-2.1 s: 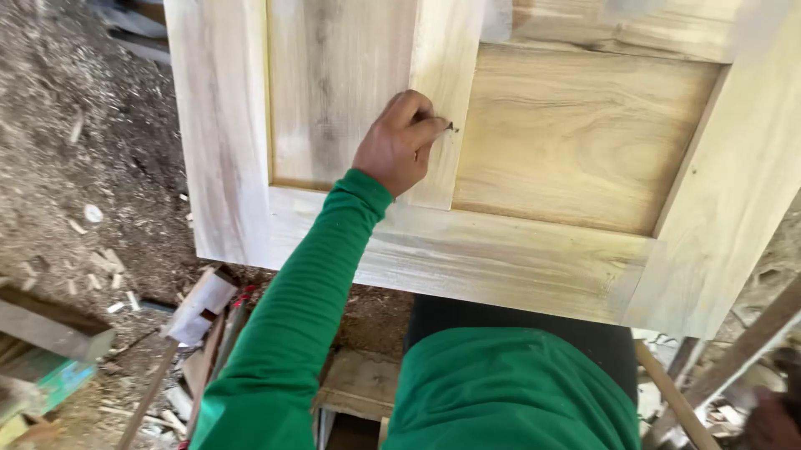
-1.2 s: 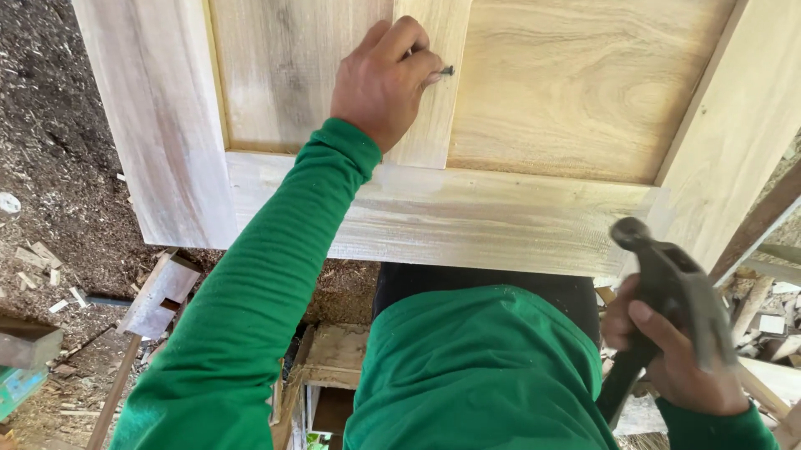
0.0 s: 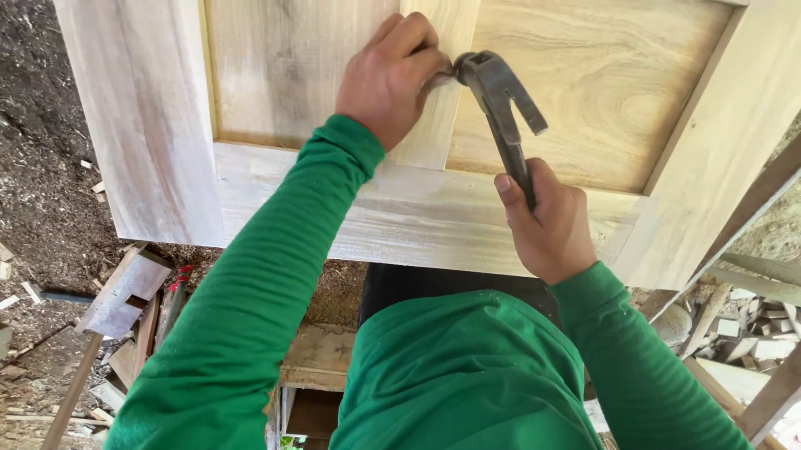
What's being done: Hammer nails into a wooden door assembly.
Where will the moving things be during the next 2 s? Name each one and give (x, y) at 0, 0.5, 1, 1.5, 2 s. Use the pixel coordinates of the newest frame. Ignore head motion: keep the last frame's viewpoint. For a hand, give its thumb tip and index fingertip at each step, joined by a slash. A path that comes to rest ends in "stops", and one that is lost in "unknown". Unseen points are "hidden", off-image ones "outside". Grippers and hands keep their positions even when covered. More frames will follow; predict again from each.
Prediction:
dark claw hammer: (504, 125) (529, 120) (549, 114) (554, 111) (512, 103)
left hand: (441, 72)/(439, 68) (423, 73)/(426, 65) (429, 68)/(424, 67) stops
right hand: (499, 176)/(519, 194) (521, 166)/(522, 192) (554, 170)/(531, 188) (553, 158)/(535, 191) (549, 145)/(534, 175)

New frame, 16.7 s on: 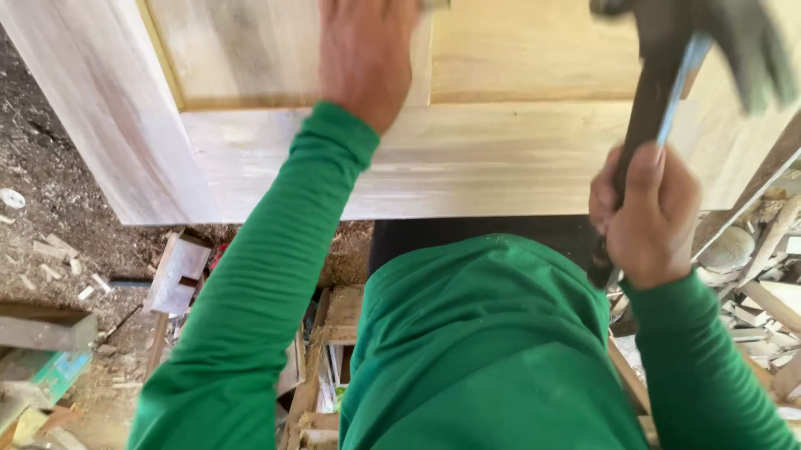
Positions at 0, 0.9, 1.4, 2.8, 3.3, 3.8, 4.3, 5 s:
dark claw hammer: (658, 87) (797, 161) outside (759, 192) (762, 85) outside (719, 170) outside
long steel nail: (436, 4) (731, 0) outside outside outside outside outside outside
left hand: (412, 29)/(412, 18) outside (728, 2)/outside outside (724, 1)/outside (725, 3)/outside outside outside
right hand: (661, 150)/(614, 186) (790, 204)/(738, 217) (791, 124)/(732, 155) (741, 232)/(725, 209) (764, 146)/(704, 167) outside/(739, 189) (697, 214)/(674, 214) outside

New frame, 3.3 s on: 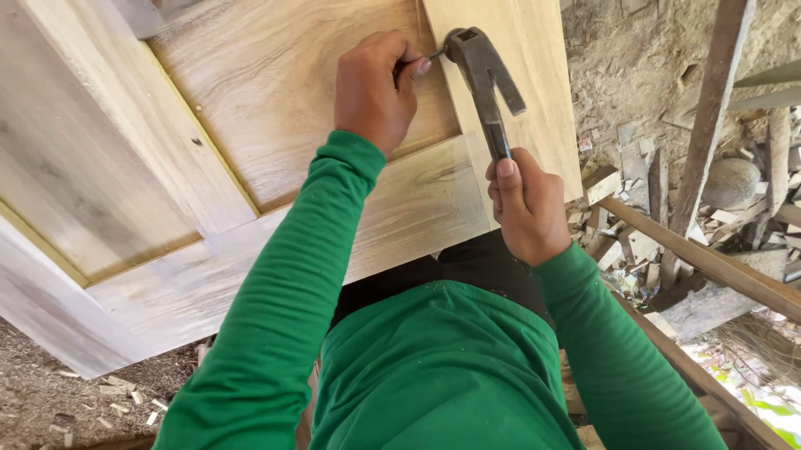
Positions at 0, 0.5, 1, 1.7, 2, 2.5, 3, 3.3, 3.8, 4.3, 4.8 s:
dark claw hammer: (488, 110) (569, 108) (549, 165) outside outside outside outside outside hidden outside outside
long steel nail: (436, 54) (433, 52) (386, 53) (480, 10) (485, 14) outside outside outside outside outside outside
left hand: (424, 59)/(408, 63) (423, 63)/(421, 56) (379, 64)/(362, 41) (478, 34)/(464, 34) (493, 27)/(435, 29) outside outside outside outside outside outside
right hand: (507, 160)/(492, 184) (559, 174)/(530, 193) (546, 210)/(534, 214) outside outside unknown

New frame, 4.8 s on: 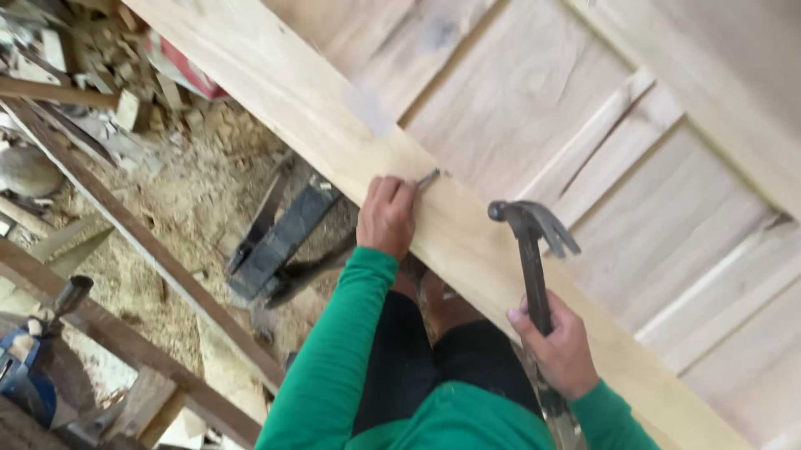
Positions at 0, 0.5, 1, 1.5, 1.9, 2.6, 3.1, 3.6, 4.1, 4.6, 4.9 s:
dark claw hammer: (531, 260) (492, 199) (497, 191) (555, 216) (497, 206) (516, 211) (599, 308) (609, 226) (653, 58) (630, 17) (731, 3)
long steel nail: (427, 180) (432, 167) (428, 171) (426, 170) (428, 175) (429, 175) (451, 191) outside outside outside (576, 3)
left hand: (407, 190)/(414, 179) (414, 191)/(421, 177) (407, 191)/(414, 177) (415, 178)/(416, 175) (415, 185)/(417, 180) (417, 185)/(416, 181) (438, 197)/(435, 194) (561, 17)/(562, 11) (572, 7)/(568, 5) stops
right hand: (511, 311)/(521, 312) (494, 244)/(498, 262) (480, 233)/(489, 230) (543, 257)/(542, 276) (500, 239)/(511, 245) (512, 256)/(522, 261) (587, 344)/(582, 364) (598, 257)/(594, 273) (630, 94)/(623, 126) (617, 51)/(621, 79) (695, 22)/(668, 64)

